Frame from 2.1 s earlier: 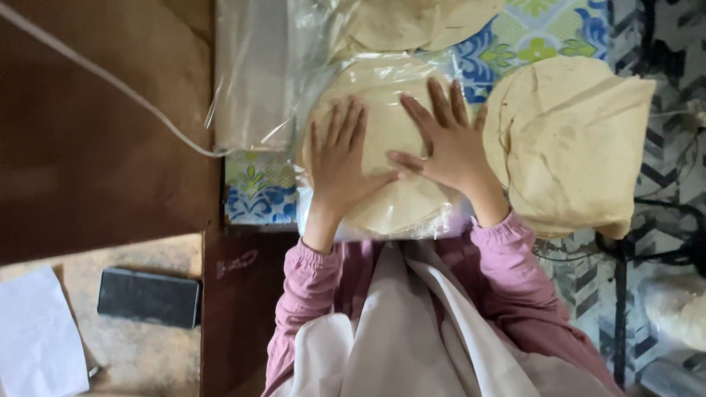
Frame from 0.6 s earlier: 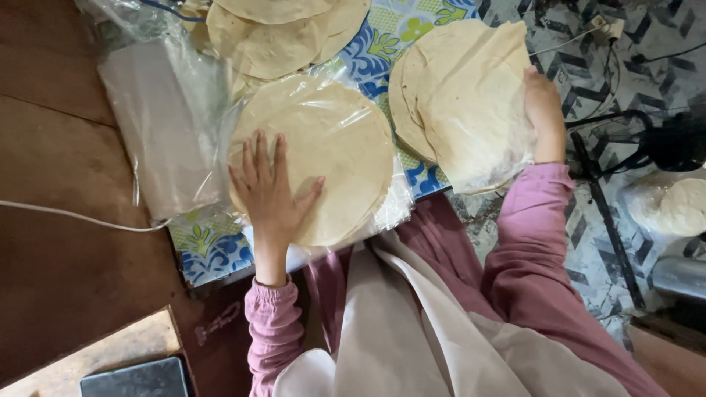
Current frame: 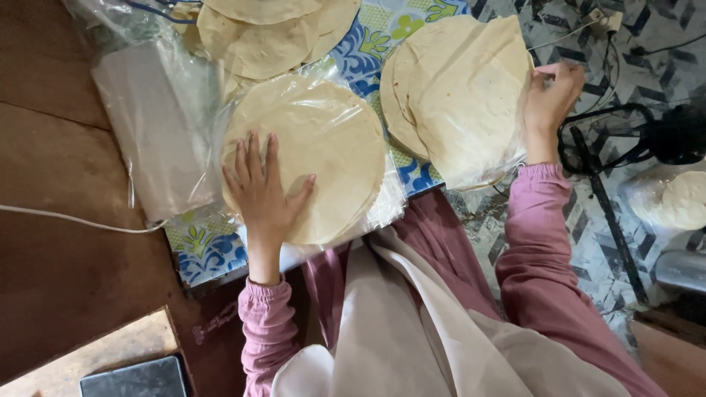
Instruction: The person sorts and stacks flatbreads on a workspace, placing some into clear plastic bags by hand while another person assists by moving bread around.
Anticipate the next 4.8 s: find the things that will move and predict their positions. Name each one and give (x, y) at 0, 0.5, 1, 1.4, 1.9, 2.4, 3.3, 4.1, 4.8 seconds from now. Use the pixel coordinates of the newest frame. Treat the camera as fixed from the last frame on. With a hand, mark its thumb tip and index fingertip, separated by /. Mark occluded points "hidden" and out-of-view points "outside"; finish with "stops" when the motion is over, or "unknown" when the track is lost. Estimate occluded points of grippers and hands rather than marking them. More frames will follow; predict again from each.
thin round flatbread: (466, 97) (466, 101) (478, 109) (469, 113) (457, 109) (456, 108) (437, 63) (448, 301) (241, 141)
left hand: (312, 177)/(272, 136) (310, 179)/(271, 138) (305, 178)/(263, 137) (339, 187)/(318, 160) (443, 150)/(425, 135) (439, 151)/(424, 138) (411, 130)/(420, 135) outside/(412, 327) (154, 217)/(142, 202)
right hand: (541, 74)/(544, 71) (517, 79)/(530, 81) (441, 141)/(445, 133) (440, 143)/(440, 130) (436, 139)/(429, 129) (463, 100)/(478, 69) (482, 24)/(498, 33) (508, 272)/(480, 231) unknown

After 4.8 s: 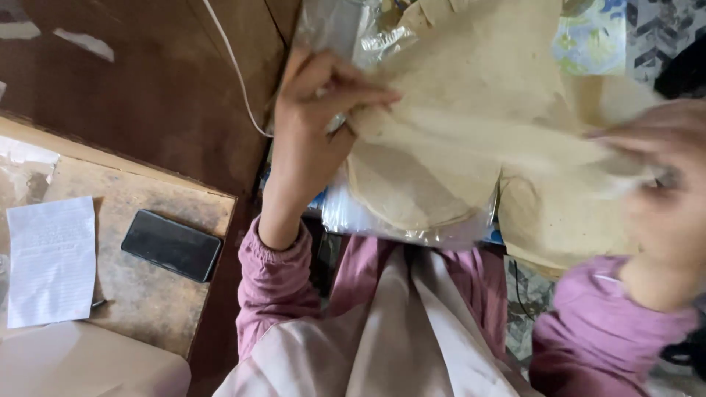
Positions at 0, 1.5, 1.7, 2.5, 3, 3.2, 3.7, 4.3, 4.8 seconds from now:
thin round flatbread: (474, 99) (413, 140) stops
clear plastic bag: (329, 33) (329, 33) (329, 33) (313, 54) (330, 89) (364, 187) (380, 240) (387, 226) (390, 222)
left hand: (370, 115)/(388, 96) (418, 219)/(418, 210) (420, 223)/(413, 218) (320, 103)/(308, 85) (306, 103)/(311, 120) (321, 145)/(341, 151) (308, 201)/(373, 192) (401, 245)/(385, 195) (402, 231)/(385, 194)

